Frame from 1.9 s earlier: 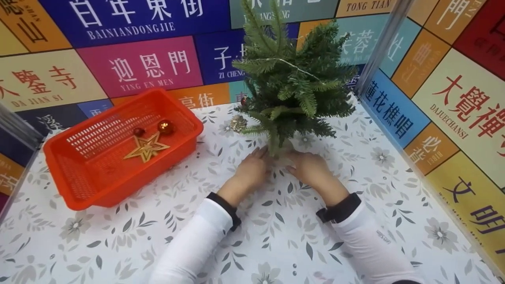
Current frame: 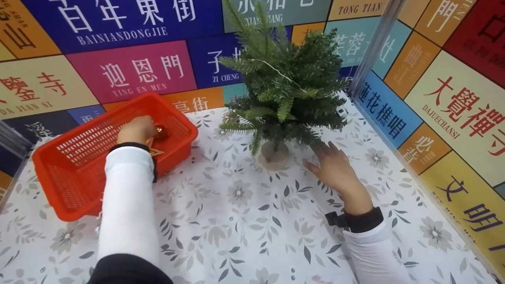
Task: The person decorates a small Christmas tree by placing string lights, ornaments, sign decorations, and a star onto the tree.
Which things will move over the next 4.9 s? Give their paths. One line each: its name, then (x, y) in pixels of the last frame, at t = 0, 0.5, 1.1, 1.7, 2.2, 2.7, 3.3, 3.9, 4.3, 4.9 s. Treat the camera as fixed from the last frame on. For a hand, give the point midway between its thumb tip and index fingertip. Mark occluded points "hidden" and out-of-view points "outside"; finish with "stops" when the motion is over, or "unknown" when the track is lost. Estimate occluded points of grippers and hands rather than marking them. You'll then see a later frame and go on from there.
gold ball ornament: (160, 131) hidden hidden (155, 108) (217, 161) (251, 183) (256, 187) (255, 187) (262, 193) (268, 203)
left hand: (164, 131) (172, 136) (171, 136) (168, 104) (224, 154) (261, 178) (266, 183) (267, 183) (273, 190) (280, 187)
right hand: (312, 148) (321, 147) (319, 149) (314, 149) (302, 154) (281, 172) (276, 185) (281, 183) (277, 184) (277, 185)

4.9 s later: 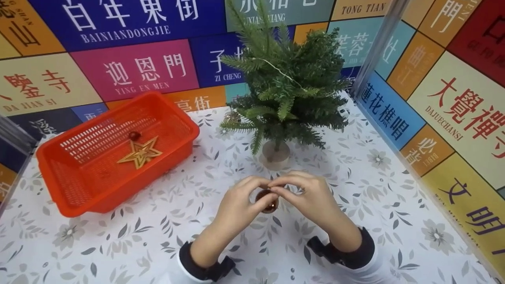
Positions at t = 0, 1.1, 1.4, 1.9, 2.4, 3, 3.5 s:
gold ball ornament: (267, 202) (294, 152) (294, 147) (292, 152) (290, 156) (285, 153) (285, 153)
left hand: (280, 186) (291, 128) (288, 119) (287, 126) (287, 131) (274, 129) (235, 138)
right hand: (277, 184) (302, 124) (302, 117) (300, 124) (301, 130) (319, 125) (356, 121)

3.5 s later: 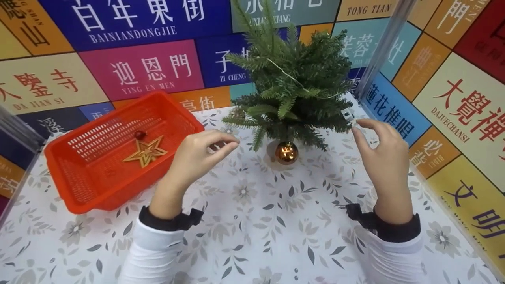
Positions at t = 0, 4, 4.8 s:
small dark red ball ornament: (140, 135) hidden (189, 109)
right hand: (361, 122) (339, 146) (325, 151)

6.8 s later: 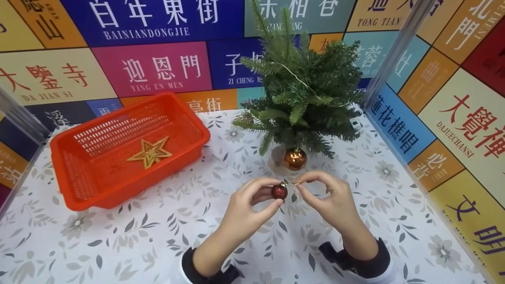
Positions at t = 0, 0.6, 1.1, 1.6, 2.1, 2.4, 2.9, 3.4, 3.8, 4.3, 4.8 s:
small dark red ball ornament: (279, 192) (294, 201) (308, 195) (326, 179) (346, 144) (343, 144) (337, 144) (336, 143) stops
left hand: (288, 189) (297, 195) (316, 177) (333, 156) (347, 119) (343, 113) (337, 116) (338, 117) (339, 121) (299, 133) (200, 124)
right hand: (303, 181) (308, 179) (318, 174) (339, 153) (364, 117) (359, 111) (353, 119) (353, 120) (358, 125) (357, 152) (347, 156)

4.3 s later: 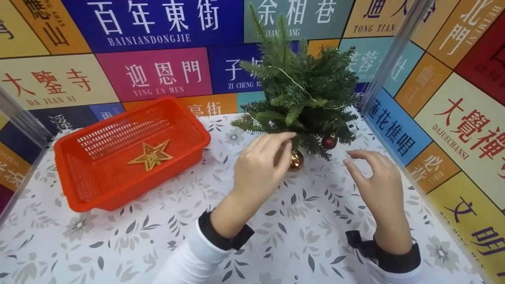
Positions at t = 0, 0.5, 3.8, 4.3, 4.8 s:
left hand: (296, 134) (200, 126) unknown
right hand: (354, 153) (344, 158) (348, 162) (342, 165) (343, 167)

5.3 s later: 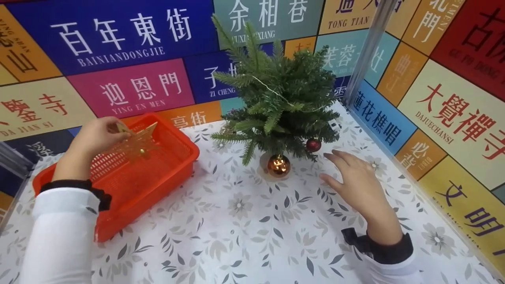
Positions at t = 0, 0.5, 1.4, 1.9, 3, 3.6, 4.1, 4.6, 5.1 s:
gold star tree topper: (137, 142) (172, 151) (283, 203) (297, 197) (327, 24) (323, 20) (316, 10) (321, 8) (321, 7)
left hand: (136, 131) (170, 145) (275, 198) (281, 196) (304, 32) (299, 29) (294, 28) stops
right hand: (328, 162) (311, 181) (300, 201) (315, 194) (348, 38) (338, 31) (329, 28) (332, 27) (313, 53)

